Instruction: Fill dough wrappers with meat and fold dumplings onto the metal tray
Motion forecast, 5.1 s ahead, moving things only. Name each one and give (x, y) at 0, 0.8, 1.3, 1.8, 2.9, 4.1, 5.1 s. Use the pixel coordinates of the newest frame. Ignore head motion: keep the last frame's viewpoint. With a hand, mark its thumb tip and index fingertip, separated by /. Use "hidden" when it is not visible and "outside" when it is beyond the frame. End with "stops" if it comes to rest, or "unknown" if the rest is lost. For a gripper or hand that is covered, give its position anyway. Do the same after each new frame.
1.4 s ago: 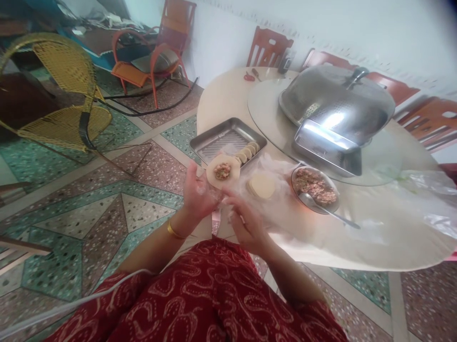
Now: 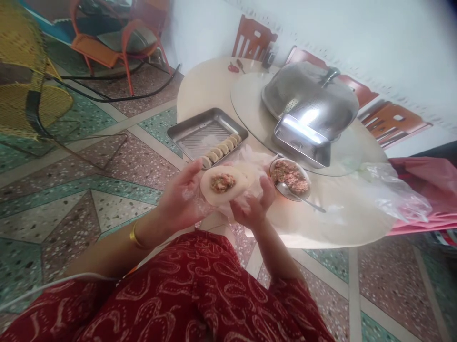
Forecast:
meat-filled dumpling wrapper: (223, 183) (221, 191) (221, 191) (229, 186) (217, 187) (200, 186) (196, 191)
left hand: (205, 157)/(234, 161) (223, 180)/(233, 182) (225, 184)/(232, 189) (223, 181)/(233, 176) (211, 186)/(212, 186) (200, 187)/(203, 189) (190, 191)/(192, 194)
right hand: (237, 199)/(238, 196) (216, 205)/(216, 207) (222, 199)/(219, 199) (226, 187)/(235, 172) (219, 189)/(215, 184) (206, 190)/(201, 181) (203, 195)/(196, 193)

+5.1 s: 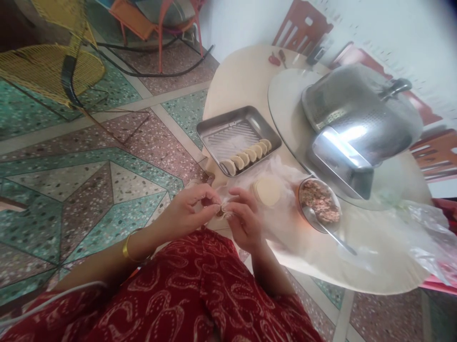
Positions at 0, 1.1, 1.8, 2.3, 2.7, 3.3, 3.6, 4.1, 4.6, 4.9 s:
meat-filled dumpling wrapper: (222, 207) (223, 205) (222, 198) (233, 193) (233, 194) (236, 200) (237, 201) stops
left hand: (216, 205)/(217, 209) (218, 207)/(216, 207) (222, 200)/(222, 196) (227, 186)/(231, 184) (240, 194)/(236, 183) (238, 202)/(237, 199) (239, 205)/(240, 201) (241, 206)/(239, 203) (242, 204)/(240, 201) (245, 208)/(241, 204)
right hand: (229, 213)/(224, 211) (230, 206)/(225, 202) (232, 201)/(227, 196) (252, 194)/(243, 178) (259, 208)/(255, 202) (258, 210)/(251, 205) stops

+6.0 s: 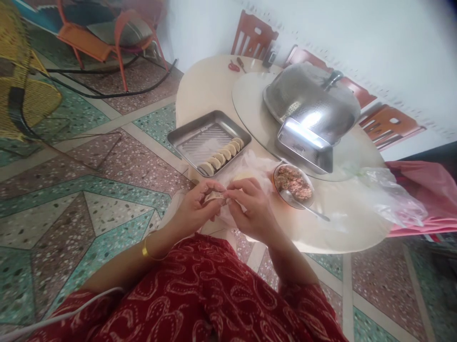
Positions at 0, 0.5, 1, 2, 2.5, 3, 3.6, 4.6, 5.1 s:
meat-filled dumpling wrapper: (216, 196) (218, 196) (219, 194) (225, 197) (224, 198) (225, 198) (226, 200) (231, 199) (227, 197)
left hand: (224, 199)/(221, 193) (222, 196)/(222, 193) (225, 194)/(223, 192) (228, 201)/(229, 196) (230, 202)/(230, 199) (232, 202)/(230, 199) (232, 205)/(232, 200) (239, 204)/(239, 198) (236, 197)/(232, 196)
right hand: (232, 198)/(221, 200) (238, 205)/(235, 206) (237, 205)/(234, 206) (243, 199)/(239, 199) (239, 197)/(235, 198) (242, 201)/(236, 199) (242, 196)/(239, 200) (244, 199)/(246, 200) (250, 197)/(244, 192)

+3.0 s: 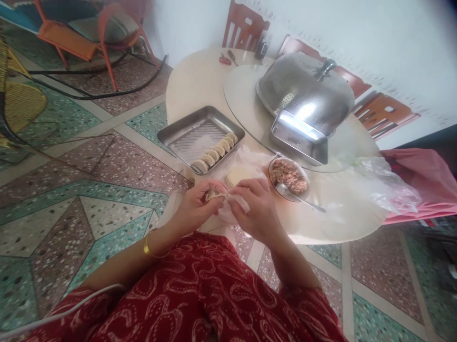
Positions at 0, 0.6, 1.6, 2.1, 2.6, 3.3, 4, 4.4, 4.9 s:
meat-filled dumpling wrapper: (217, 195) (219, 197) (224, 196) (219, 194) (224, 193) (227, 195) (231, 207) (237, 221) (237, 212)
left hand: (224, 199)/(222, 196) (225, 202)/(225, 197) (232, 201)/(233, 195) (228, 194)/(225, 193) (231, 193)/(224, 193) (230, 195)/(228, 191) (236, 214)/(242, 203) (240, 230)/(247, 225) (240, 210)/(242, 207)
right hand: (235, 198)/(229, 196) (235, 192)/(232, 197) (237, 195)/(239, 196) (243, 192)/(236, 188) (233, 199)/(230, 192) (231, 201)/(227, 196) (255, 188)/(232, 175) (247, 188)/(220, 178) (245, 186)/(229, 176)

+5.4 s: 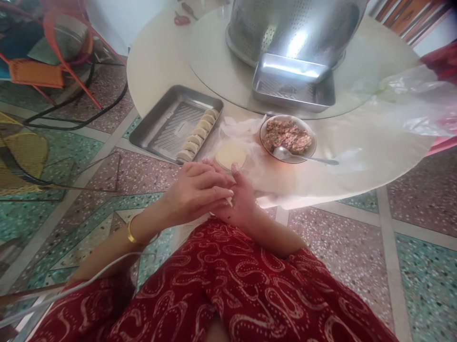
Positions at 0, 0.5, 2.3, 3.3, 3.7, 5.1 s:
left hand: (227, 201)/(231, 197) (234, 208)/(235, 207) (219, 197)/(217, 195) (216, 198)/(214, 200) (215, 199)/(213, 199) (207, 195)/(204, 198)

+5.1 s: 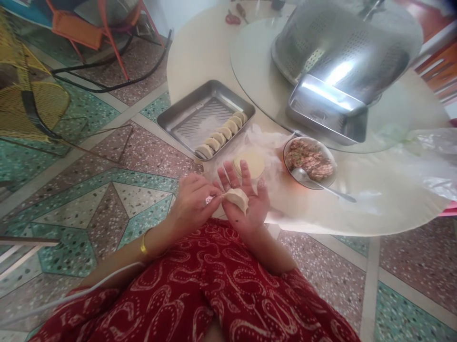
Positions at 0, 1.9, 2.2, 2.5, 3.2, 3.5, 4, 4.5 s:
meat-filled dumpling wrapper: (236, 199) (234, 204) (233, 206) (234, 207) (235, 211) (236, 203) (233, 203) (230, 189)
left hand: (223, 196)/(219, 198) (229, 199)/(229, 202) (231, 204)/(231, 204) (231, 207)/(234, 204) (234, 214)/(238, 208) (225, 206)/(226, 196) (227, 204)/(234, 195) (223, 188)/(234, 189)
right hand: (262, 176)/(243, 162) (246, 177)/(225, 168) unknown

